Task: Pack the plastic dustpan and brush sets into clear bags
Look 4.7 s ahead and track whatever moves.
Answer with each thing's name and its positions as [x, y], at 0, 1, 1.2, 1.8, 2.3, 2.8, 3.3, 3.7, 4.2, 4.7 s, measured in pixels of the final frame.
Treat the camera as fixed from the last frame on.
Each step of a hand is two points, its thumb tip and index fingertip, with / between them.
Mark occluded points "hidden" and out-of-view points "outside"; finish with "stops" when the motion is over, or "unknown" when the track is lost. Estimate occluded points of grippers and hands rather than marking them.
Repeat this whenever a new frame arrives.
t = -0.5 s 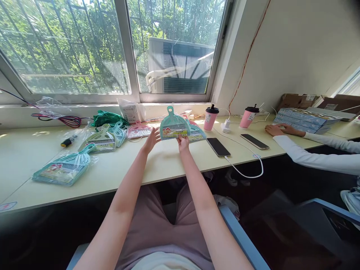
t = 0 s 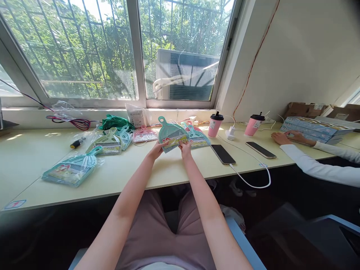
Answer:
teal dustpan and brush set in clear bag: [172, 135] [173, 135] [173, 135] [173, 136] [172, 136] [168, 134] [168, 137] [167, 137] stops
left hand: [171, 141]/[170, 138] [171, 144]/[169, 138] [172, 144]/[169, 139] [171, 145]/[170, 137] [171, 145]/[169, 136] [167, 143]/[163, 132] [166, 146]/[164, 136] [165, 144]/[163, 137] [163, 146]/[159, 140] [161, 145]/[159, 139]
right hand: [179, 139]/[182, 138] [180, 140]/[182, 139] [180, 141]/[182, 139] [180, 140]/[182, 138] [180, 141]/[182, 139] [187, 138]/[185, 140] [183, 140]/[180, 138] [184, 138]/[182, 138] [175, 144]/[175, 144] [179, 142]/[177, 140]

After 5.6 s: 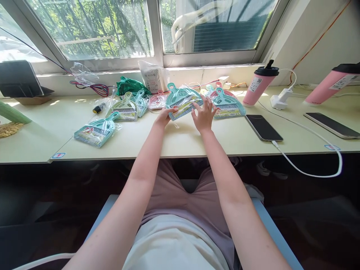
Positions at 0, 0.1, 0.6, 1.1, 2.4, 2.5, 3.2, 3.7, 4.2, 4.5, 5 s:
left hand: [178, 110]/[176, 104] [178, 110]/[176, 104] [179, 110]/[176, 104] [180, 111]/[176, 104] [182, 111]/[180, 103] [183, 111]/[181, 102] stops
right hand: [194, 109]/[192, 104] [194, 109]/[191, 104] [195, 110]/[191, 105] [195, 109]/[192, 107] [192, 107]/[194, 107] [193, 108]/[195, 108] [195, 109]/[197, 108] [194, 107]/[198, 107] [195, 107]/[199, 106] [194, 107]/[199, 105] [194, 106]/[199, 102]

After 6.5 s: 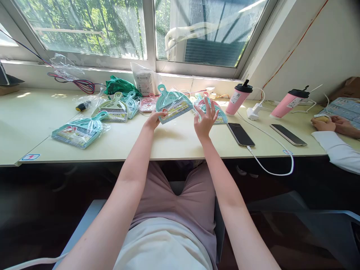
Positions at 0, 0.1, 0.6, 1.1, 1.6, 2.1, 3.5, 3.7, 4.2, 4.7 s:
teal dustpan and brush set in clear bag: [173, 105] [176, 107] [188, 118] [192, 117] [195, 118] [195, 116] [199, 112] [201, 112] [209, 115] [210, 117]
left hand: [168, 114]/[166, 104] [171, 117]/[170, 108] [181, 126]/[183, 119] [185, 128]/[187, 120] [187, 129]/[188, 120] [188, 130]/[189, 115] [188, 114]/[187, 116] [192, 114]/[191, 117] [182, 108]/[176, 108] [175, 108]/[172, 106]
right hand: [197, 113]/[193, 103] [199, 119]/[191, 110] [204, 125]/[204, 127] [207, 118]/[207, 122] [208, 120]/[206, 122] [208, 119]/[211, 113] [209, 121]/[209, 118] [211, 121]/[210, 118] [220, 120]/[219, 120] [217, 118]/[223, 113]

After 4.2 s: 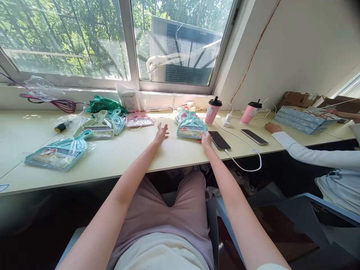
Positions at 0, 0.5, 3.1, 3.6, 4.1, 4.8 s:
pink dustpan: [139, 120] [139, 120] hidden [148, 122] [153, 121] [157, 125]
pink brush with white bristles: [139, 120] [139, 120] hidden [147, 120] [152, 120] [156, 124]
colorful paper label card: hidden hidden hidden [151, 129] [155, 128] [160, 130]
clear plastic bag: [139, 121] [139, 121] [143, 127] [148, 122] [152, 122] [154, 126]
right hand: [201, 130]/[201, 130] [198, 129]/[203, 124] [154, 137]/[152, 139] [160, 131]/[157, 132] [165, 129]/[166, 126] [162, 131]/[164, 128]

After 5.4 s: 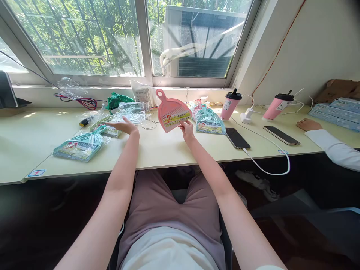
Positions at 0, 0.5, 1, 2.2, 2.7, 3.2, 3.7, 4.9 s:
pink dustpan: [173, 113] [171, 116] [175, 126] [171, 128] [175, 133] [173, 127] hidden [174, 125]
pink brush with white bristles: [172, 112] [170, 114] [174, 125] [202, 111] [215, 138] [215, 136] [178, 128] [174, 125]
colorful paper label card: [177, 118] [176, 118] [204, 144] [206, 149] [206, 149] [206, 149] hidden hidden
clear plastic bag: [128, 114] [134, 120] stops
left hand: [118, 118]/[124, 116] [162, 112]/[163, 112] [165, 117]/[168, 121] [163, 121]/[164, 126] [165, 126]/[165, 125] [160, 121]/[164, 120] unknown
right hand: [178, 121]/[181, 120] [179, 122]/[179, 121] [202, 131]/[201, 122] [203, 109]/[198, 119] [218, 130]/[218, 128] [215, 129]/[218, 129] [182, 116]/[184, 115] unknown

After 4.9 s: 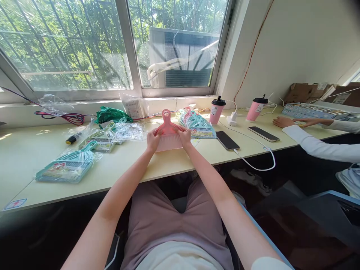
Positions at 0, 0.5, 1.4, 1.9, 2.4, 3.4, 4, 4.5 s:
colorful paper label card: hidden hidden [175, 146] [166, 137] [166, 136] [168, 139] stops
left hand: [162, 130]/[163, 132] [161, 128]/[161, 132] [163, 136]/[156, 133] [160, 130]/[159, 130] [162, 136]/[158, 130] [164, 140]/[160, 132] [165, 138]/[161, 126] unknown

